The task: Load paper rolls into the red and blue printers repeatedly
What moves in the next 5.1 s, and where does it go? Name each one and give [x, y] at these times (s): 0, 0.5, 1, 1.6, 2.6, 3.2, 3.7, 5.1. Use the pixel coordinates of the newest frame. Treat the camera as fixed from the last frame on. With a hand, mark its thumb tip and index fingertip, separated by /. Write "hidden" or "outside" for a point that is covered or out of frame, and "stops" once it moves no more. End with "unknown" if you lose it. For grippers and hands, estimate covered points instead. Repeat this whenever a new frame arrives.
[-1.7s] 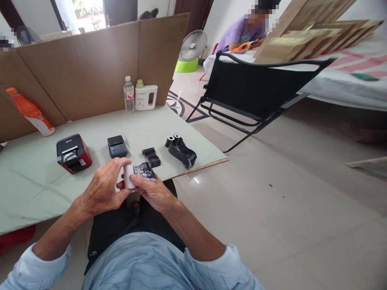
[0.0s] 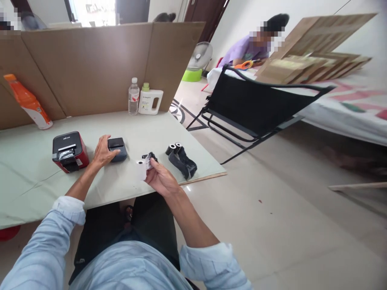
small white paper roll with dark printed end: [141, 168] [140, 178] [137, 175] [133, 174] [134, 181] [133, 179] [131, 178] [138, 171]
left hand: [119, 151]/[113, 137] [146, 185]/[144, 180] [146, 193]/[142, 161] [140, 185]/[136, 164] [132, 185]/[145, 169] [135, 188]/[140, 163] [133, 188]/[138, 168] [112, 152]/[116, 150]
right hand: [150, 157]/[147, 162] [154, 168]/[148, 169] [142, 171]/[142, 170] [137, 173]/[135, 170] [132, 183]/[131, 185] [137, 180]/[128, 177] [135, 181]/[125, 179] [137, 172]/[136, 174]

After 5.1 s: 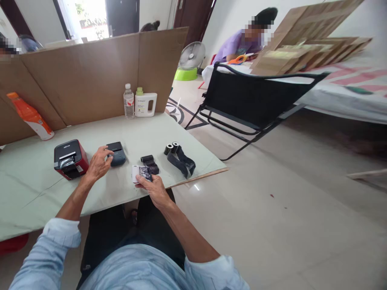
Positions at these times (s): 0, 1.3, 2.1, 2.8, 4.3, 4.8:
small white paper roll with dark printed end: [137, 174] [126, 162] [124, 158] [110, 155] stops
small blue printer: [116, 153] [115, 156] [114, 163] [114, 167] stops
left hand: [111, 157]/[115, 154] [107, 139]/[104, 141] [109, 155]/[110, 148] [105, 158]/[110, 153] [104, 159]/[106, 148] [102, 152]/[102, 141]
right hand: [135, 175]/[135, 176] [125, 164]/[128, 166] [122, 160]/[127, 163] [113, 157]/[111, 157] [117, 164]/[113, 165] [116, 166]/[113, 167]

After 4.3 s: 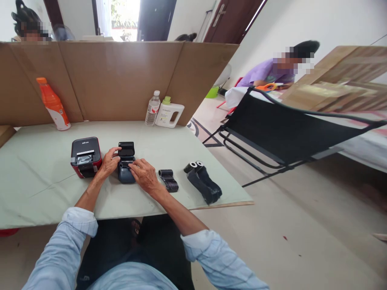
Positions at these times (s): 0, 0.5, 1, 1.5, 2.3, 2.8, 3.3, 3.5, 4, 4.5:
small blue printer: [126, 169] [125, 168] [127, 168] [126, 168] [127, 155] [157, 140] [155, 142] [156, 142] [156, 146] [156, 146]
left hand: [119, 160]/[122, 149] [118, 152]/[120, 141] [121, 161]/[126, 158] [124, 185]/[124, 160] [125, 166]/[125, 142] [155, 153]/[157, 130] [152, 148]/[151, 134] [150, 150]/[151, 138] [94, 154]/[84, 136] [88, 172]/[79, 156]
right hand: [132, 168]/[128, 168] [131, 171]/[128, 170] [131, 174]/[128, 169] [127, 181]/[131, 161] [126, 176]/[129, 176] [129, 177]/[130, 177] [129, 175]/[131, 175] [131, 174]/[131, 175] [132, 178]/[132, 180] unknown

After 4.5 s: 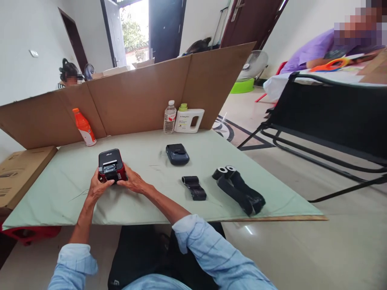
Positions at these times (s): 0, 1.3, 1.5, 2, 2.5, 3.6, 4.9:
red and black printer: [111, 167] [148, 164] [147, 164] [147, 166] [147, 164] [146, 162] [148, 148]
paper roll with long black strip: hidden hidden hidden [146, 166] [146, 166] [146, 164] [234, 140]
left hand: [115, 179]/[107, 166] [137, 178]/[138, 166] [138, 177]/[138, 167] [138, 176]/[138, 167] [135, 165]/[140, 154] [140, 161]/[146, 161] [220, 143]/[229, 142]

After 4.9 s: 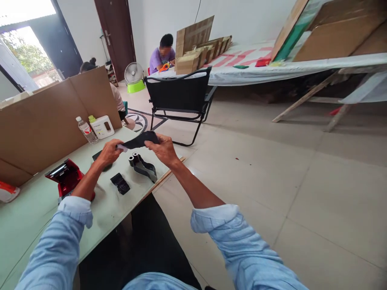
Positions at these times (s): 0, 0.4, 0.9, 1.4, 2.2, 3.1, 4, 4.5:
paper roll with long black strip: [123, 147] [137, 151] [137, 154] [142, 155] hidden [132, 162] stops
paper roll with long black strip: [132, 160] [132, 160] [132, 160] [135, 154] [132, 159] [113, 171] [91, 208] [72, 195]
left hand: [119, 151]/[125, 147] [136, 151]/[141, 151] [138, 159]/[140, 152] [135, 158]/[138, 151] [129, 164]/[131, 154] [111, 168]/[114, 166] [89, 213]/[93, 203] [68, 197]/[72, 192]
right hand: [144, 142]/[145, 144] [156, 160]/[156, 164] [153, 167]/[150, 164] [151, 167]/[150, 158] [135, 164]/[134, 162] [127, 172]/[125, 155] [99, 206]/[91, 205] [78, 192]/[73, 194]

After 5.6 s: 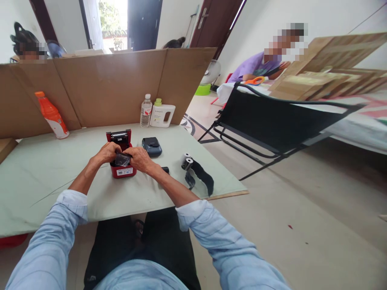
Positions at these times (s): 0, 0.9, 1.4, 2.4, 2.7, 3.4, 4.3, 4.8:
red and black printer: [122, 159] [121, 155] [122, 158] [123, 157] [123, 157] [80, 164] [84, 159] [84, 159]
left hand: [117, 157]/[121, 157] [108, 142]/[107, 129] [112, 168]/[115, 155] [120, 171]/[114, 154] [121, 172]/[114, 153] [81, 175]/[69, 158] [92, 175]/[84, 159] [147, 157]/[145, 147]
right hand: [129, 157]/[122, 157] [129, 164]/[121, 162] [128, 169]/[120, 163] [125, 169]/[132, 151] [126, 173]/[131, 155] [87, 177]/[90, 158] [104, 184]/[102, 176] [153, 144]/[155, 144]

